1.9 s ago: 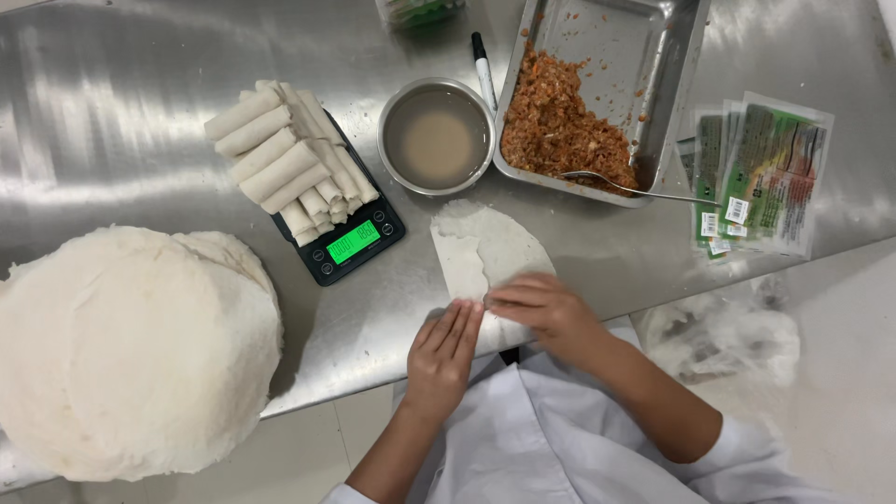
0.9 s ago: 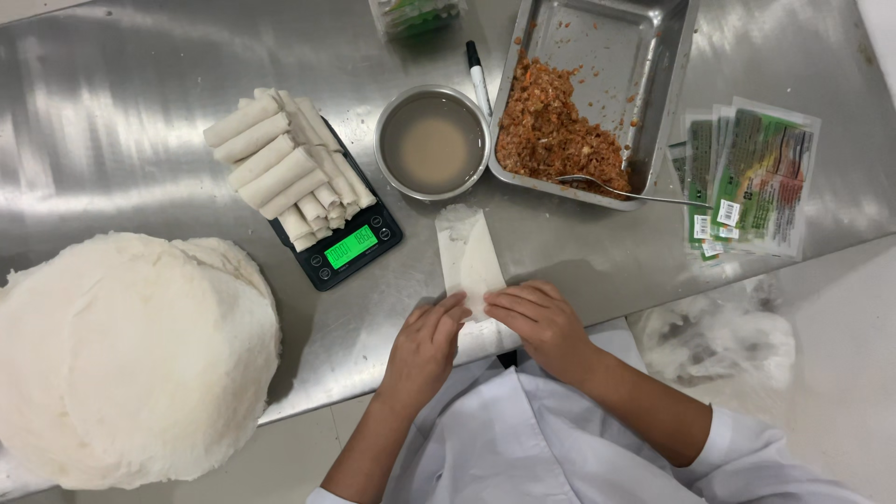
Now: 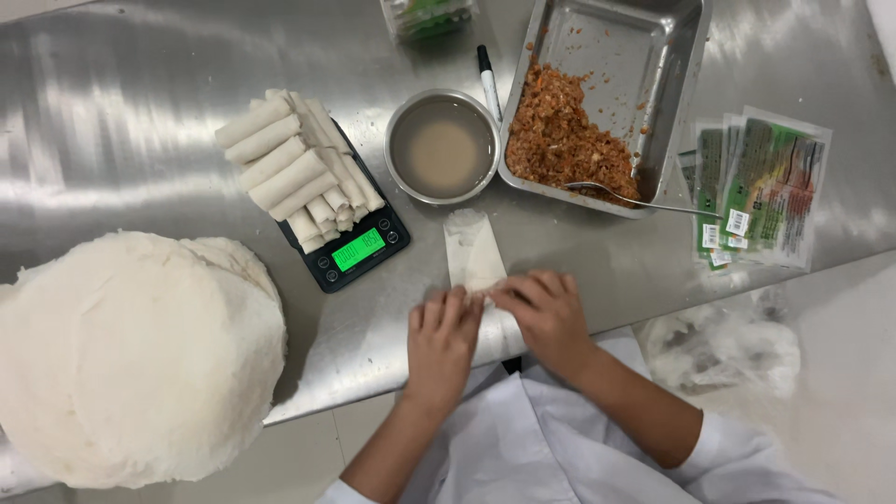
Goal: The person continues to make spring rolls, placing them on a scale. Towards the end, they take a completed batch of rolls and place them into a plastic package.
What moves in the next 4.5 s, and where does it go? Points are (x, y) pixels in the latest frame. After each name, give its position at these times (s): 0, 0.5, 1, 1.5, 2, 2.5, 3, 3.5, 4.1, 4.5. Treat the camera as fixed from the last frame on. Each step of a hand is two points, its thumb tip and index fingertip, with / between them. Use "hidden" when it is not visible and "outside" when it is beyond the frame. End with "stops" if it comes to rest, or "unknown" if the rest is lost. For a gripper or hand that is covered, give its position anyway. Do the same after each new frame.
white spring roll wrapper / roll: (475, 269) (478, 288) (481, 289) (481, 282) (481, 284) (480, 276) (478, 279) (475, 269) (474, 256) (472, 245)
left hand: (474, 322)/(482, 309) (465, 340)/(477, 322) (488, 338)/(496, 315) (487, 323)/(497, 311) (483, 314)/(496, 300) (483, 314)/(485, 299) (469, 325)/(473, 307) (464, 306)/(473, 291) (459, 276)/(469, 269) (451, 260)/(458, 254)
right hand: (499, 311)/(491, 304) (507, 317)/(495, 317) (493, 273)/(495, 275) (541, 228)/(495, 196) (503, 257)/(449, 268) (528, 278)/(493, 257) (499, 315)/(491, 307) (493, 295)/(485, 289) (494, 262)/(484, 266) (493, 245)/(481, 245)

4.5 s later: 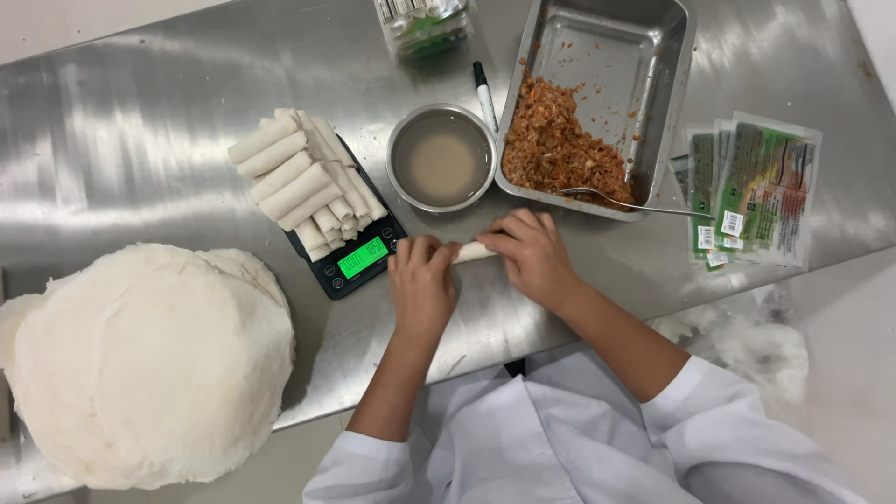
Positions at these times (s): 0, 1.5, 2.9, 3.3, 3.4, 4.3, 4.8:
white spring roll wrapper / roll: (472, 252) (401, 324) (263, 139) stops
white spring roll wrapper / roll: hidden hidden (155, 367) (434, 317) (484, 311) (497, 286) (502, 278)
left hand: (453, 267)/(460, 261) (415, 325)/(405, 325) (301, 353)/(272, 332) (468, 385)/(488, 361) (497, 371)/(509, 351) (441, 346)/(399, 315) (481, 357)/(487, 345)
right hand: (492, 252)/(481, 252) (419, 325)/(409, 321) (450, 339)/(425, 319) unknown

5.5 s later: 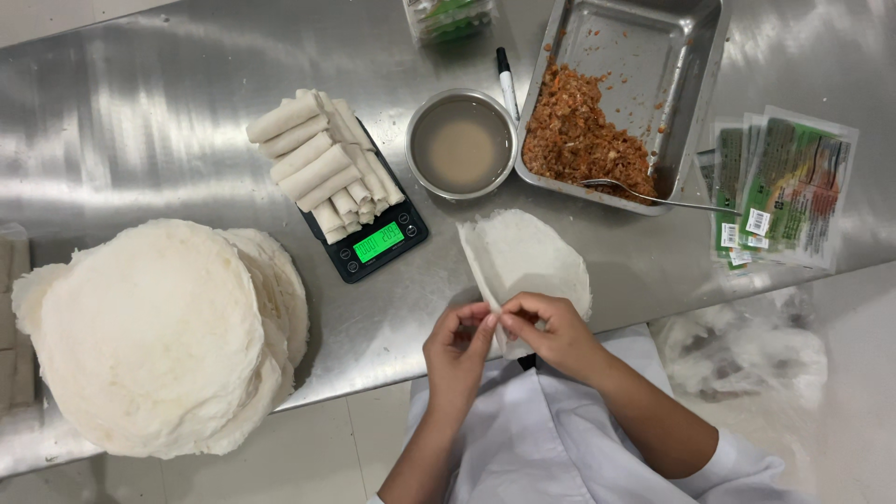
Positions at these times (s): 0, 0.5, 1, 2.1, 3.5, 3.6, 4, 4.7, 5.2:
white spring roll wrapper / roll: (528, 273) (531, 273) (542, 274) (530, 311) (526, 317) (527, 314) (525, 319) (573, 286) (676, 305)
thin round white wrapper: hidden hidden hidden hidden hidden hidden hidden (470, 303) (344, 353)
left hand: (499, 326)/(492, 317) (495, 326)/(494, 318) (469, 336)/(474, 311) (475, 360)/(489, 301) (481, 331)/(490, 296) (488, 323)/(486, 284) (480, 315)/(475, 282) (422, 304)/(425, 302) (225, 365)/(239, 347)
right hand: (503, 325)/(500, 333) (499, 324)/(496, 316) (514, 323)/(519, 328) (553, 319)/(515, 298) (536, 297)/(516, 289) (520, 296)/(504, 289) (517, 297)/(510, 286) (622, 264)/(617, 260) (762, 264)/(769, 269)

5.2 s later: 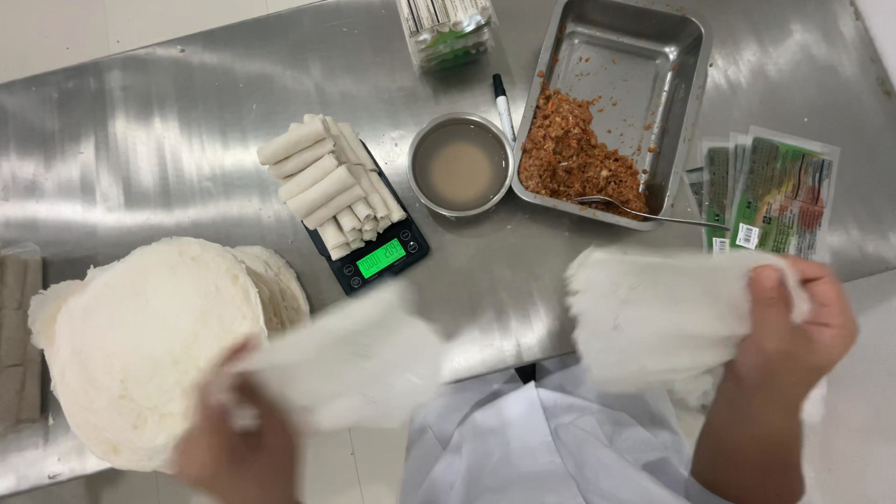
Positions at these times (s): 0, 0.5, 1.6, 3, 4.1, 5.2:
white spring roll wrapper / roll: (672, 315) (516, 314) (504, 302) (504, 305) (501, 307) (504, 289)
thin round white wrapper: (350, 364) (187, 340) stops
metal fork: (651, 217) (651, 217) (659, 176) (562, 326) (582, 283) (640, 213)
left hand: (237, 375)/(249, 358) (392, 331)/(404, 300) (549, 308)/(521, 259) (516, 365)/(528, 359) (511, 362)/(519, 360) (511, 336)/(503, 327)
right hand: (752, 275)/(760, 280) (599, 306)/(593, 291) (696, 194)/(677, 187) (579, 338)/(566, 336) (617, 306)/(608, 297) (522, 333)/(511, 325)

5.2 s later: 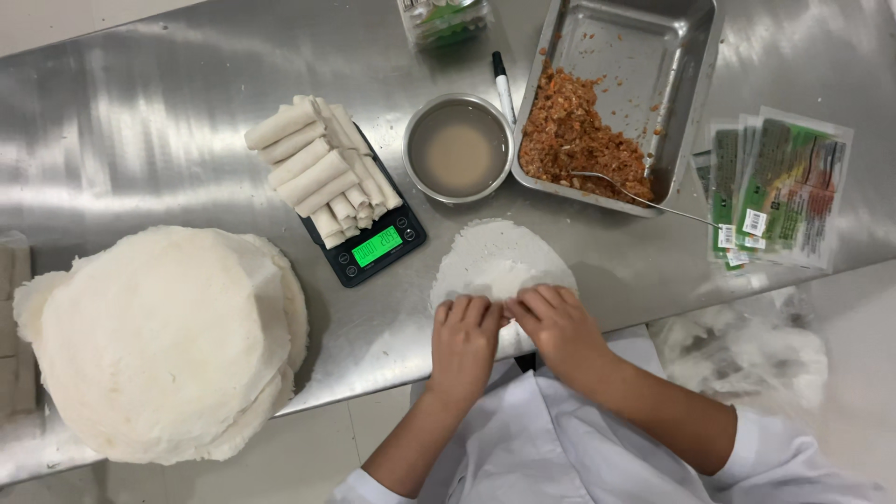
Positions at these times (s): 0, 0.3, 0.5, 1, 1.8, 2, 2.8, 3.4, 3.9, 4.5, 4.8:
white spring roll wrapper / roll: (503, 277) (501, 281) (501, 274) (512, 268) (493, 265) (492, 261) (490, 253) (494, 281) stops
left hand: (509, 326)/(502, 316) (484, 327)/(486, 307) (468, 312)/(460, 287) (484, 332)/(486, 318) (491, 331)/(501, 335) (490, 320)/(500, 302) (487, 297)/(492, 285) (497, 316)/(504, 304) (493, 320)/(501, 303) (492, 319)/(501, 298) (492, 313)/(499, 292)
right hand: (520, 323)/(510, 315) (528, 306)/(525, 301) (502, 308)/(497, 308) (499, 310)/(490, 316) (517, 319)/(502, 306) (512, 316)/(499, 308) (517, 289)/(501, 279) (515, 285)/(516, 290) (504, 204)/(480, 192) (516, 271)/(473, 275) (504, 273)/(469, 270)

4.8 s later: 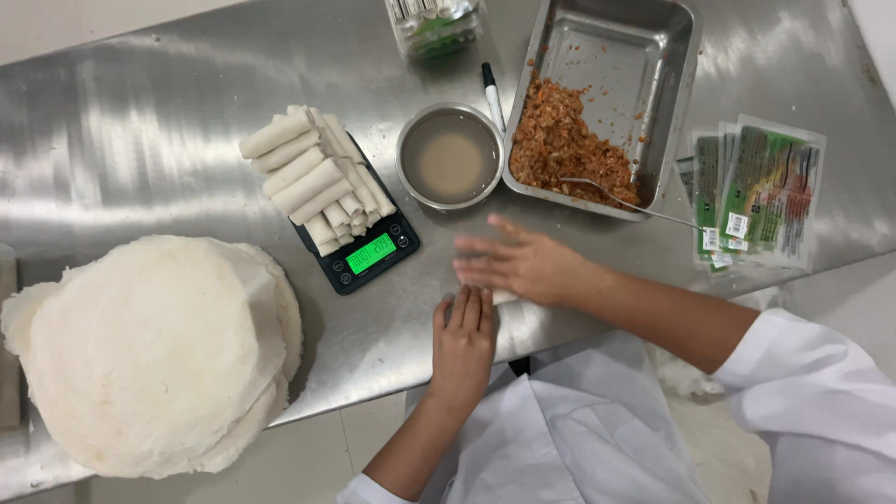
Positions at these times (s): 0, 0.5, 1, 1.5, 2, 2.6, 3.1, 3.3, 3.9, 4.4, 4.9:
white spring roll wrapper / roll: (491, 291) (492, 284) (482, 282) (481, 271) (486, 265) (494, 304) (499, 317) (479, 324) (280, 165) (289, 159) (289, 159)
thin round white wrapper: (165, 347) (165, 347) (165, 347) (165, 347) (165, 347) (165, 347) (165, 347) (165, 347) (176, 356) (422, 327) (500, 301)
left hand: (485, 322)/(492, 301) (488, 315)/(493, 302) (470, 297)/(472, 292) (465, 282)/(472, 278) (473, 286)/(475, 272) (487, 330)/(483, 303) (496, 339)/(492, 314) (476, 333)/(477, 317) (281, 370)/(258, 323) (399, 366)/(400, 325) (449, 283)/(447, 273)
right hand: (497, 282)/(462, 279) (547, 287)/(508, 273) (500, 290)/(492, 290) (500, 272)/(490, 270) (505, 275)/(491, 266) (511, 311)/(498, 273) (502, 327)/(491, 318) (487, 332)/(471, 318) (295, 171)/(285, 166) (437, 357)/(396, 290) (555, 285)/(552, 262)

